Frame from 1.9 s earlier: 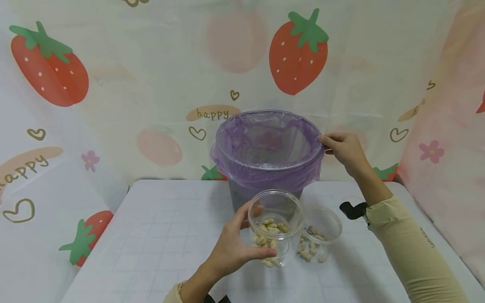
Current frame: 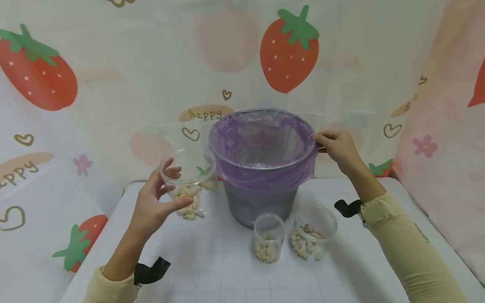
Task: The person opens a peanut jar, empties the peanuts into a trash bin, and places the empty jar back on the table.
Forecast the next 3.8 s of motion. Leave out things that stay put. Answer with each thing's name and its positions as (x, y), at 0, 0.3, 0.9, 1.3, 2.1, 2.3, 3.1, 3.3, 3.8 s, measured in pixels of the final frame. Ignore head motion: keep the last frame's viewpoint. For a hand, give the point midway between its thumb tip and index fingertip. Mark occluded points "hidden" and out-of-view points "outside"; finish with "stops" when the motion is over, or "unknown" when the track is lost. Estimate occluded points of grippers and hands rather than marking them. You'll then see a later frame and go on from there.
wide clear plastic jar: (189, 183) (179, 162) (184, 141) (185, 130) (192, 120) (192, 120) (199, 119) (203, 118) (208, 118)
left hand: (185, 176) (176, 155) (180, 134) (187, 127) (197, 122) (196, 122) (203, 122) (206, 122) (210, 122)

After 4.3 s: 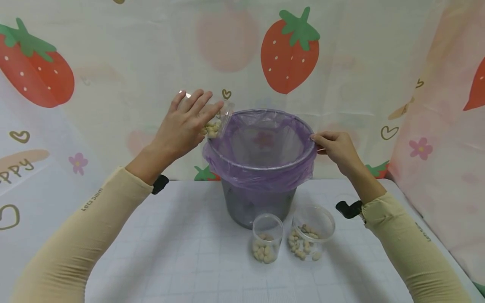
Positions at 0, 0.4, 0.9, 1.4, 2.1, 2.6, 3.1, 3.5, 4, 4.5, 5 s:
wide clear plastic jar: (210, 117) (211, 117) (212, 117) (212, 117) (213, 117) (215, 116) (218, 116) (220, 116) (217, 116) (217, 117) (213, 118)

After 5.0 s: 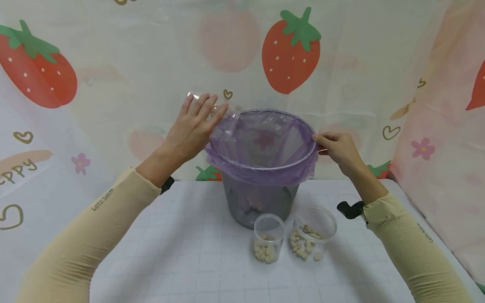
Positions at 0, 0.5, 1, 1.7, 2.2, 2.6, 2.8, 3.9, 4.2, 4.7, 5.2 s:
wide clear plastic jar: (214, 118) (213, 120) (210, 120) (205, 121) (199, 128) (192, 135) (188, 141) (199, 198) (206, 215) (209, 232) (208, 235)
left hand: (216, 119) (213, 124) (211, 124) (200, 125) (192, 133) (187, 138) (183, 142) (192, 197) (199, 211) (203, 227) (202, 229)

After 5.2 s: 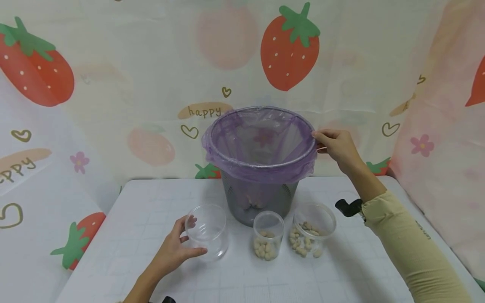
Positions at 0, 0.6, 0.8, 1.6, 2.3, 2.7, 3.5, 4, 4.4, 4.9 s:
left hand: (201, 226) (199, 228) (199, 227) (199, 227) (199, 226) (196, 224) (203, 211) (221, 210) (241, 215) (253, 221)
right hand: (303, 137) (303, 136) (303, 137) (303, 136) (304, 137) (310, 143) (310, 171) (298, 185) (285, 196) (276, 206)

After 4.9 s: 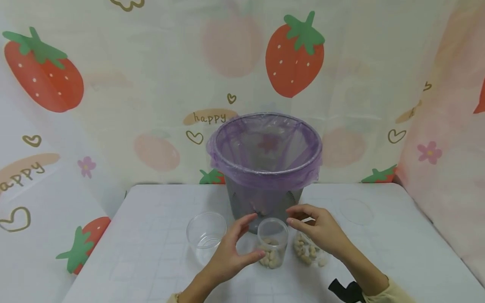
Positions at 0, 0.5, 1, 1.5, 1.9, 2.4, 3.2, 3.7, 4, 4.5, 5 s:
narrow clear peanut jar: (272, 243) (272, 243) (272, 243) (270, 248) (272, 249) (272, 249) (271, 246) (270, 239) (271, 233) (270, 220) (269, 221)
small clear jar lid: (273, 231) (273, 231) (273, 232) (270, 236) (272, 239) (272, 239) (271, 234) (270, 226) (271, 218) (270, 204) (269, 204)
left hand: (257, 227) (259, 229) (261, 231) (263, 233) (263, 235) (264, 236) (263, 233) (262, 228) (261, 223) (261, 213) (261, 213)
right hand: (280, 212) (276, 221) (272, 229) (268, 236) (268, 239) (268, 240) (265, 237) (266, 231) (268, 225) (271, 213) (270, 212)

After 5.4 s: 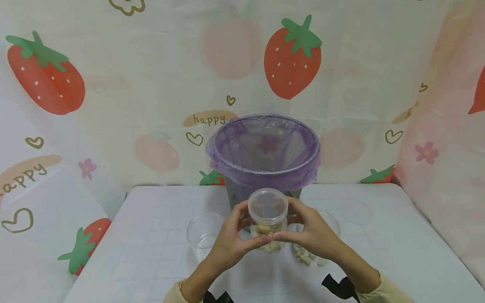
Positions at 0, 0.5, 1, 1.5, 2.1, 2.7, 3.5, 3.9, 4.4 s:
narrow clear peanut jar: (268, 221) (268, 223) (271, 227) (270, 230) (269, 231) (271, 239) (270, 233) (273, 236) (269, 231)
small clear jar lid: (268, 205) (268, 206) (272, 208) (270, 209) (268, 212) (271, 221) (271, 214) (276, 220) (270, 212)
left hand: (260, 214) (261, 215) (263, 216) (263, 216) (264, 217) (266, 227) (267, 222) (266, 225) (265, 219)
right hand: (268, 212) (275, 199) (262, 203) (258, 208) (258, 210) (260, 222) (259, 211) (263, 220) (255, 208)

